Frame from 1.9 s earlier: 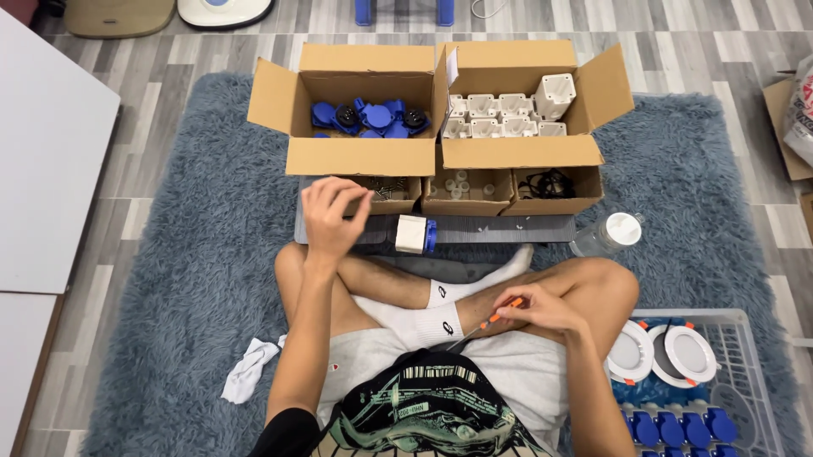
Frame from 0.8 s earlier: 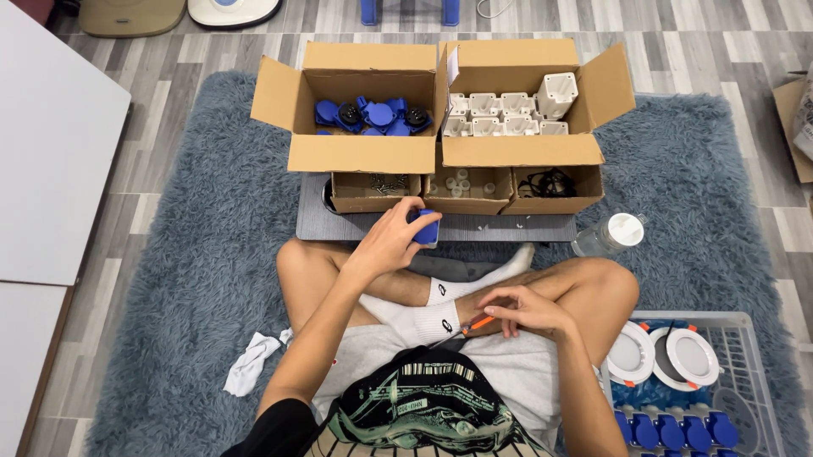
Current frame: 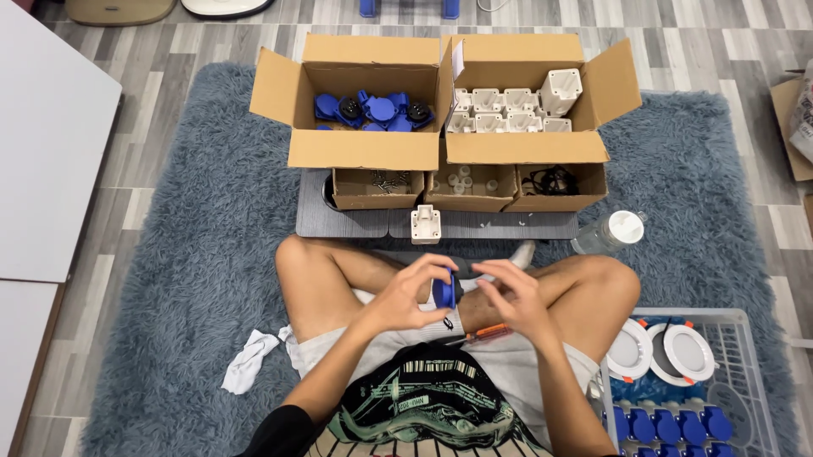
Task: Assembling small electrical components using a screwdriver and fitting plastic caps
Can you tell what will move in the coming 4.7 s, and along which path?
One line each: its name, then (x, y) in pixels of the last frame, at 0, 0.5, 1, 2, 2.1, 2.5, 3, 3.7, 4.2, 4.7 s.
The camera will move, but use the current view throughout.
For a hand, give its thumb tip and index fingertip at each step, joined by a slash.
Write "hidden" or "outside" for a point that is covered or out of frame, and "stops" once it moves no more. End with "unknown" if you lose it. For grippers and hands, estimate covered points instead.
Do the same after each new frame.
blue socket cap with black insert: (446, 289) (444, 293) (407, 281) (398, 273) (397, 272) (380, 267) (379, 269) stops
orange-handled screwdriver: (470, 336) (470, 336) (470, 336) (466, 336) (466, 338) (481, 335) (475, 307) (461, 305) (454, 313) (445, 313)
black rubber gasket: hidden (457, 287) (577, 190) hidden hidden hidden hidden hidden hidden hidden
left hand: (450, 312)/(449, 284) (451, 314)/(439, 288) (417, 300)/(396, 272) (383, 268)/(399, 252) (381, 268)/(399, 251) (395, 277)/(385, 251) (383, 260)/(392, 256) (398, 269)/(396, 265) (397, 263)/(395, 266) (393, 262)/(390, 266)
right hand: (478, 282)/(473, 267) (470, 276)/(462, 277) (597, 187)/(591, 183) (478, 345)/(476, 328) (478, 344)/(474, 327) (490, 348)/(492, 338) (493, 324)/(485, 309) (480, 326)/(476, 310) (474, 330)/(461, 324) (458, 332)/(453, 322)

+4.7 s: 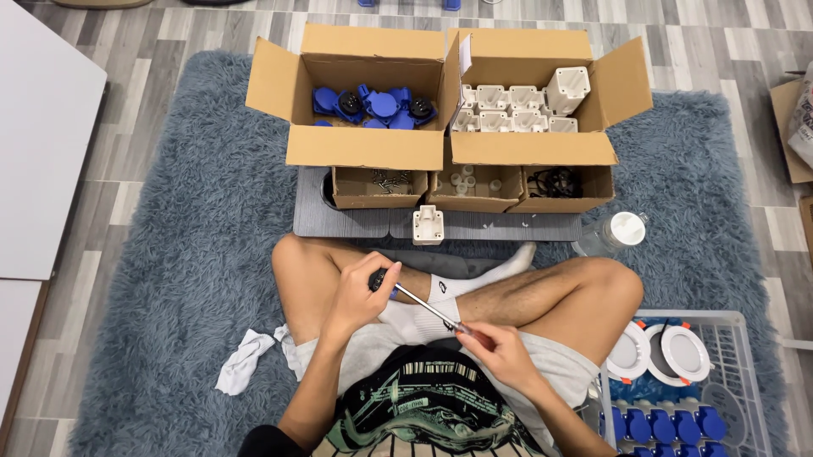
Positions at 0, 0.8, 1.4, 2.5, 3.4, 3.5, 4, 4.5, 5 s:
left hand: (397, 269)/(394, 274) (391, 264)/(389, 270) (390, 260)/(388, 266) (386, 258)/(383, 267) stops
right hand: (462, 339)/(456, 328) (456, 335)/(446, 328) (456, 330)/(442, 335) (451, 333)/(445, 319) (448, 335)/(434, 338) (448, 335)/(441, 328) (444, 336)/(436, 325) (449, 339)/(434, 343) (447, 334)/(435, 334)

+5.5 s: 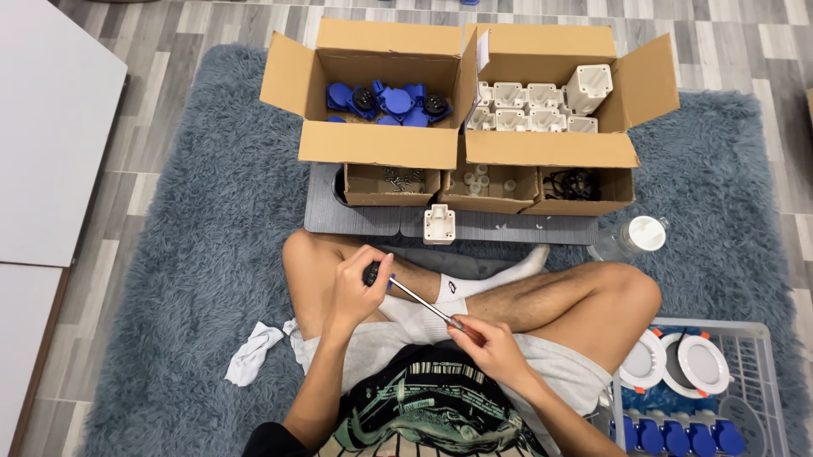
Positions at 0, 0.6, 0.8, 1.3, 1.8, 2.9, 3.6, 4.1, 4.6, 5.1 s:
right hand: (454, 334)/(450, 321) (455, 333)/(445, 334) (452, 337)/(442, 332) (452, 339)/(444, 330) (452, 341)/(444, 349) stops

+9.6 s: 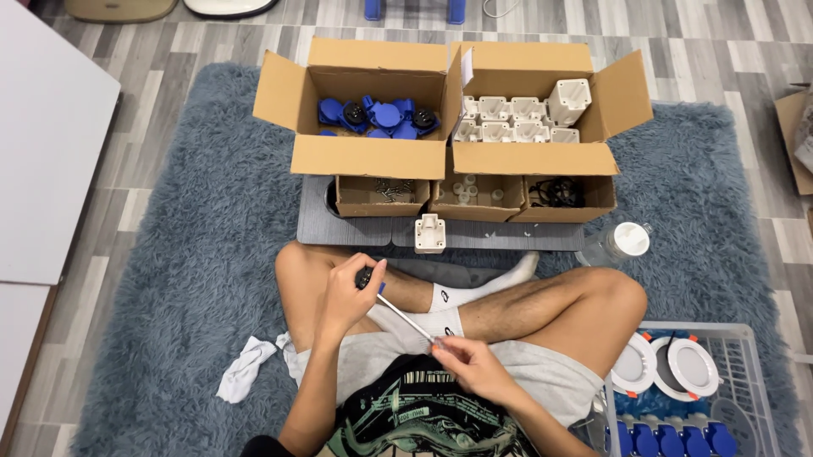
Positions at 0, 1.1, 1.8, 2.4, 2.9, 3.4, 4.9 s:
blue socket cap with black insert: (367, 278) (369, 280) (366, 280) (369, 280) (350, 275) (412, 303) (452, 328)
orange-handled screwdriver: (432, 339) (434, 340) (432, 336) (433, 343) (446, 349) (469, 352) (469, 353)
left hand: (384, 266)/(377, 278) (385, 266)/(379, 278) (381, 264)/(377, 276) (382, 266)/(379, 278) (362, 263)/(358, 269) (434, 324)/(428, 294) (444, 306)/(459, 332)
right hand: (438, 355)/(427, 353) (439, 355)/(429, 358) (436, 350)/(429, 344) (441, 357)/(427, 360) (456, 360)/(449, 354) (479, 348)/(481, 343) (479, 307)/(455, 313)

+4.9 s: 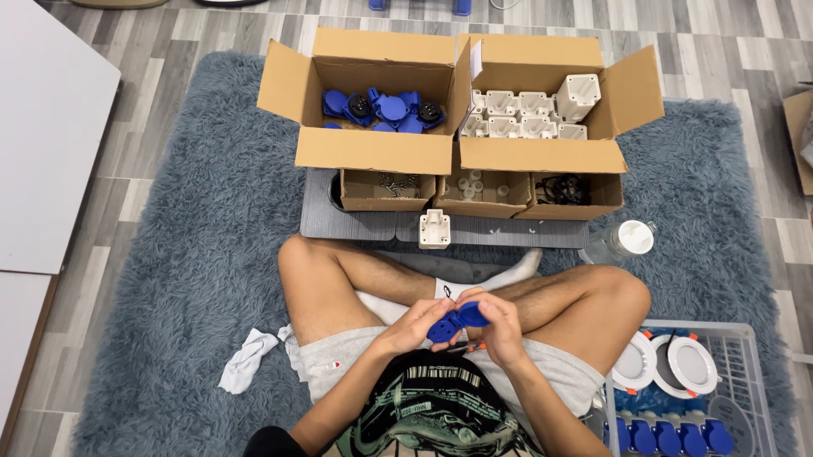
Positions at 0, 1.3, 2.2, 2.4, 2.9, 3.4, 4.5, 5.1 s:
blue socket cap with black insert: (453, 322) (446, 305) stops
left hand: (445, 300)/(460, 326) (449, 330)/(450, 288) (455, 327)/(453, 288) (443, 309)/(448, 284) (453, 324)/(452, 288) (453, 323)/(452, 286) (440, 303)/(448, 286) (443, 326)/(449, 283)
right hand: (481, 301)/(456, 308) (451, 314)/(455, 289) (457, 312)/(458, 289) (450, 315)/(450, 292) (460, 309)/(456, 293) (457, 313)/(459, 287) (454, 320)/(456, 302) (454, 312)/(457, 288)

